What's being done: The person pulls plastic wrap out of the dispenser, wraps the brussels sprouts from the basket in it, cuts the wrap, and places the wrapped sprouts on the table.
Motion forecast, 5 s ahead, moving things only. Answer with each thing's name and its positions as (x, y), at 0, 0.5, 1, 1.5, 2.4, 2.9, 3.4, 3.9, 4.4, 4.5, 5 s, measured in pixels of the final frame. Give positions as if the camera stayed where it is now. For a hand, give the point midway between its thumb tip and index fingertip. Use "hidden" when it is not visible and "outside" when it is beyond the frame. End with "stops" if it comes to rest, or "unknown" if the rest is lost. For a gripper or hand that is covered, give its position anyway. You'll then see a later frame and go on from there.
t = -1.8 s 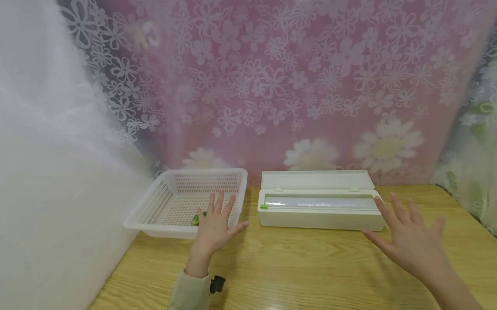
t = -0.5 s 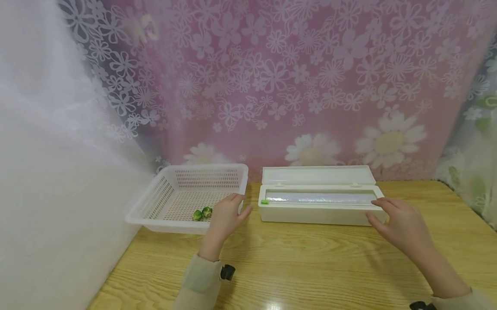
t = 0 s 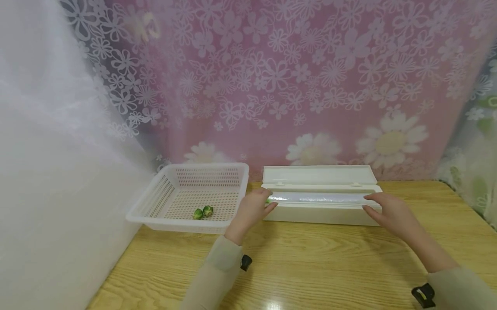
clear plastic wrap: (321, 199) (321, 200) (321, 199) (321, 197) (322, 196) (322, 196) (322, 195) (323, 194) (324, 192) stops
left hand: (280, 199) (289, 204) (288, 202) (286, 196) (285, 194) (284, 193) (282, 192) (282, 191) (281, 186) (281, 185) (280, 180)
right hand: (367, 203) (363, 203) (364, 204) (367, 202) (368, 200) (372, 202) (378, 201) (376, 193) (377, 184) (378, 184) (383, 181)

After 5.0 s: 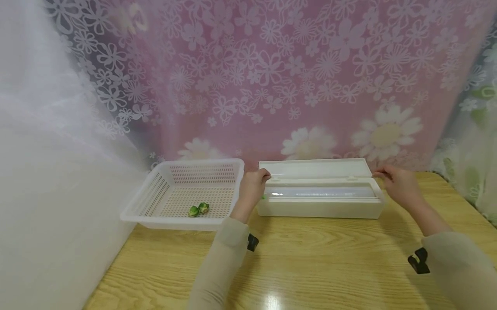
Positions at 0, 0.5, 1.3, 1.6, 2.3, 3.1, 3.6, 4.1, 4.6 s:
clear plastic wrap: (322, 184) (322, 182) (325, 179) (326, 178) (329, 177) (333, 181) (333, 200) (333, 220) (327, 232)
left hand: (276, 176) (275, 173) (274, 168) (274, 165) (274, 163) (274, 175) (280, 216) (291, 258) (282, 273)
right hand: (378, 175) (385, 171) (398, 164) (405, 162) (420, 157) (432, 163) (431, 190) (418, 217) (396, 260)

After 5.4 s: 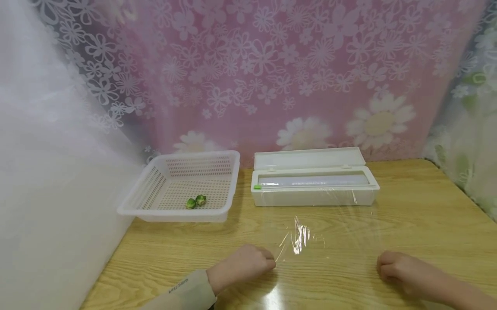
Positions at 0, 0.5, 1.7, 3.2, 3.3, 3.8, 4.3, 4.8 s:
left hand: (275, 266) (272, 270) (273, 270) (244, 207) (239, 204) (211, 192) (197, 189) (199, 195)
right hand: (388, 279) (385, 279) (384, 274) (378, 278) stops

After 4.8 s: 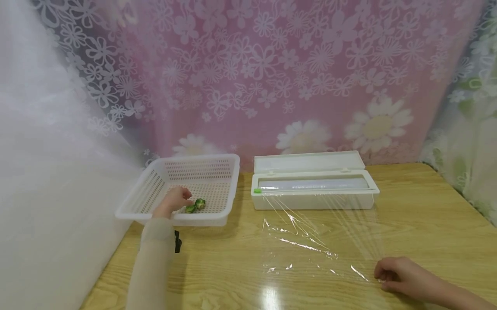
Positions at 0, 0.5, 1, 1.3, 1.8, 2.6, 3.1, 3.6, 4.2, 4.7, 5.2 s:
green brussels sprout: (190, 208) (191, 207) (192, 207) (192, 207) (199, 199) (223, 187) (259, 200) (296, 231) (318, 259) (316, 260) (315, 256)
left hand: (198, 199) (199, 205) (198, 208) (198, 208) (203, 197) (228, 187) (263, 201) (300, 232) (321, 255) (321, 255) (321, 250)

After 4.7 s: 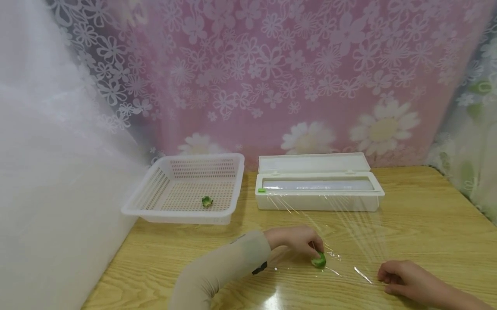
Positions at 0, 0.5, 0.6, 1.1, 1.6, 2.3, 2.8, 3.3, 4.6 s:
green brussels sprout: (319, 260) (319, 257) (318, 257) (316, 253) stops
left hand: (324, 256) (325, 251) (324, 250) (322, 246) (321, 245) (297, 259) (278, 278) (280, 268) (288, 272)
right hand: (385, 285) (384, 284) (384, 284) (390, 291) (388, 290) (390, 291) (387, 290) (388, 285) (377, 256)

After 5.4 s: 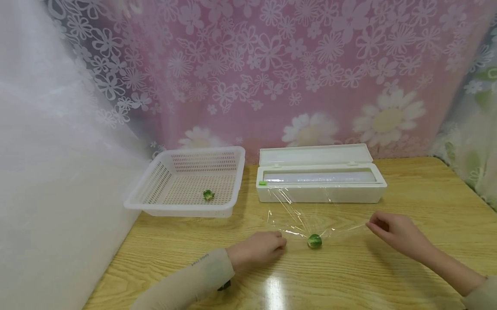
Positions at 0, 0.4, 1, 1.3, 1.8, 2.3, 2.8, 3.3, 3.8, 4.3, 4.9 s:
clear plastic wrap: (322, 220) (322, 221) (322, 221) (322, 220) (321, 220) (321, 219) (319, 218) (318, 217) (322, 215) (321, 212) (318, 205)
green brussels sprout: (315, 241) (315, 239) (314, 234) (312, 232) (312, 230) (312, 228) (312, 227) (312, 227) (312, 226) (313, 225) (310, 220)
left hand: (287, 250) (285, 237) (281, 226) (279, 224) (279, 222) (275, 221) (274, 221) (270, 220) (306, 224) (317, 229) (314, 216)
right hand: (372, 226) (373, 227) (373, 229) (376, 231) (376, 225) (375, 226) (374, 229) (374, 228) (358, 222) (333, 226) (322, 224)

